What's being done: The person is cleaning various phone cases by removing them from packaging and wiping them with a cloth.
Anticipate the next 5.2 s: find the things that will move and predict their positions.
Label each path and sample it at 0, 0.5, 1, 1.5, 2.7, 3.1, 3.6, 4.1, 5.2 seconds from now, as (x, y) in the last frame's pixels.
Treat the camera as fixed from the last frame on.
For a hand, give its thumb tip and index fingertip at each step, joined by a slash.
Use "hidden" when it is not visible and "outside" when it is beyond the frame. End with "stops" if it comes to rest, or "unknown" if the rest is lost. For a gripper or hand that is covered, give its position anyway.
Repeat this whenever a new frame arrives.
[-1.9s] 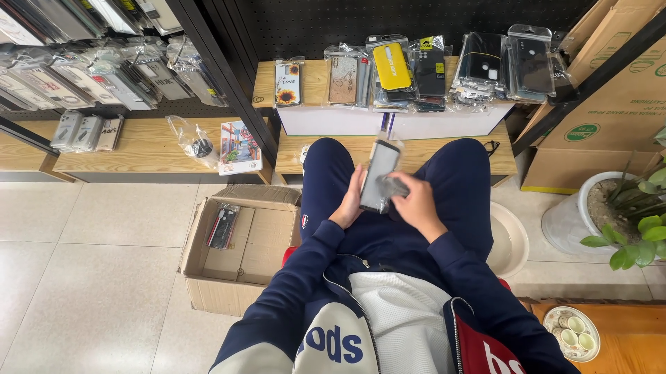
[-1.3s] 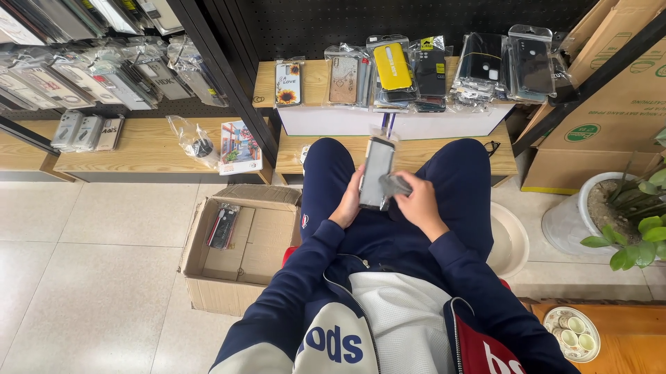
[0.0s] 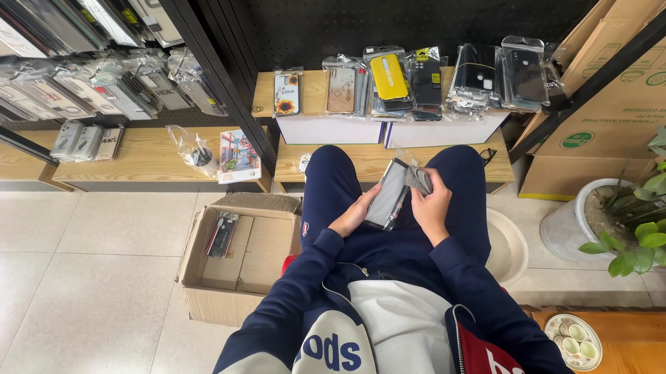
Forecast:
gray cleaning cloth: (417, 180) (414, 182) (412, 182) (399, 188) (403, 186) (392, 193) (390, 195) (384, 197) (413, 183)
left hand: (393, 183)/(387, 188) (391, 184)/(393, 189) (384, 177)/(400, 186) (381, 174)/(403, 181) (373, 176)/(399, 183) (370, 176)/(396, 182) (365, 176)/(391, 182) (362, 174)/(389, 180) (376, 178)/(396, 182)
right hand: (414, 180)/(415, 172) (407, 178)/(407, 169) (408, 181)/(407, 170) (395, 192)/(391, 179) (401, 187)/(394, 174) (388, 194)/(381, 183) (387, 197)/(379, 185) (385, 201)/(374, 188) (411, 187)/(408, 171)

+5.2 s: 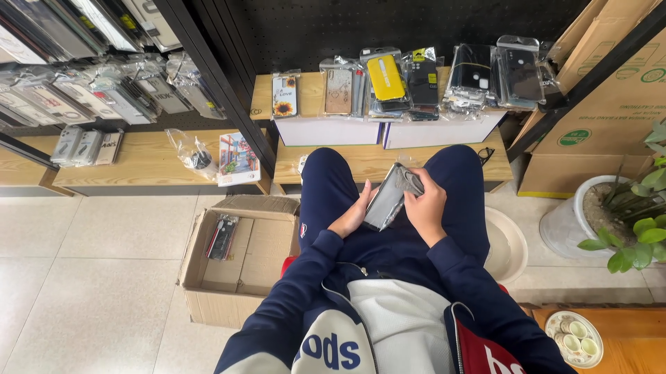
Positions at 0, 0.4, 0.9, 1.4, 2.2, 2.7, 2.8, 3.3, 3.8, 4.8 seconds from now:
white phone case with blue flowers: (389, 196) (375, 183) (386, 192) (381, 188) (383, 189) (380, 193) (383, 197) (382, 196) (376, 188) (380, 194)
gray cleaning cloth: (411, 183) (385, 196) (413, 181) (405, 183) (407, 183) (405, 183) (411, 179) (405, 180) (395, 186) (394, 189)
left hand: (374, 178)/(394, 182) (359, 171)/(370, 168) (380, 187)/(384, 177) (375, 180)/(376, 173) (383, 188)/(382, 174) (385, 195)/(379, 175) (389, 200)/(385, 178) (385, 195)/(384, 175) (374, 186)/(370, 167) (366, 175)/(379, 180)
right hand: (409, 187)/(405, 171) (389, 206)/(378, 187) (413, 189)/(408, 173) (404, 191)/(402, 174) (402, 181)/(402, 173) (401, 182)/(400, 174) (408, 177)/(407, 169) (405, 182)/(401, 170) (395, 192)/(389, 176) (398, 197)/(387, 180)

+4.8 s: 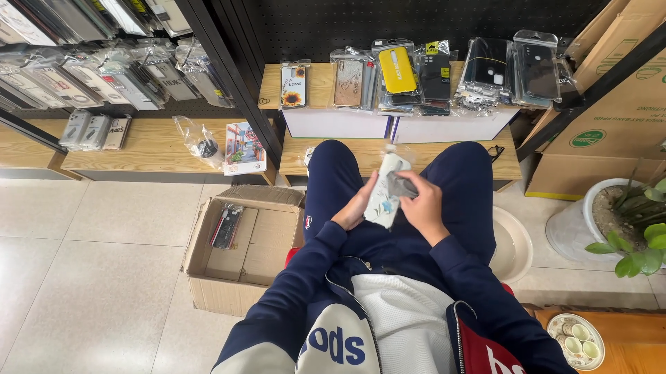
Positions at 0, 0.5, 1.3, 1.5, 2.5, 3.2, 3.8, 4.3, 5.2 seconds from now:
white phone case with blue flowers: (387, 190) (391, 201) (290, 125) (306, 124) (305, 132) (305, 132) (305, 132) (305, 132) hidden
gray cleaning cloth: (402, 186) (417, 179) (406, 165) (401, 161) (369, 177) (384, 192) (379, 179) (388, 163) (369, 194)
sunflower LOVE phone case: (293, 85) (293, 85) (293, 85) (293, 85) (293, 85) (269, 54) (349, 146) (360, 165) (352, 161)
left hand: (374, 170)/(386, 176) (378, 174)/(403, 185) (289, 123)/(284, 127) (304, 124)/(297, 128) (276, 84)/(250, 72) (291, 93)/(284, 93) (359, 172)/(351, 162) (362, 173)/(361, 171) (348, 159)/(347, 159)
right hand: (405, 194)/(395, 176) (416, 185)/(415, 168) (415, 146)/(408, 145) (408, 142)/(402, 145) (371, 166)/(366, 166) (388, 179)/(384, 181) (374, 172)/(376, 169) (390, 169)/(383, 153) (377, 198)/(361, 186)

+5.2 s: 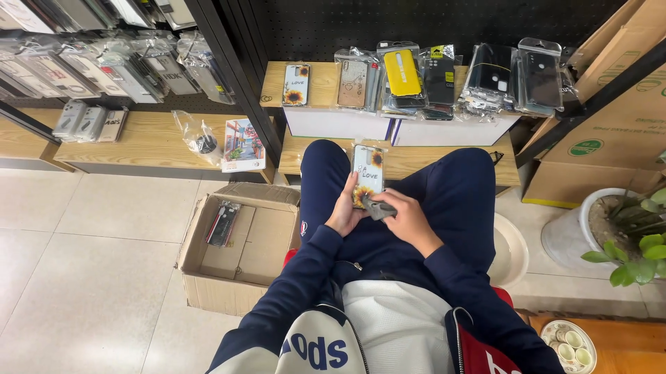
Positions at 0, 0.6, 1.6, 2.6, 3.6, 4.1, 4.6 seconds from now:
gray cleaning cloth: (379, 208) (386, 202) (405, 186) (390, 192) (376, 206) (381, 199) (417, 180)
sunflower LOVE phone case: (367, 177) (372, 178) (386, 191) (384, 189) (368, 170) (367, 169) (387, 194)
left hand: (358, 169)/(355, 168) (359, 167)/(369, 172) (378, 183)/(383, 179) (372, 181)/(375, 181) (356, 166)/(363, 169) (353, 164)/(364, 167) (379, 188)/(392, 188)
right hand: (387, 211)/(371, 199) (391, 206)/(377, 193) (407, 192)/(402, 175) (392, 198)/(384, 184) (382, 209)/(371, 196) (384, 203)/(375, 190) (413, 185)/(418, 175)

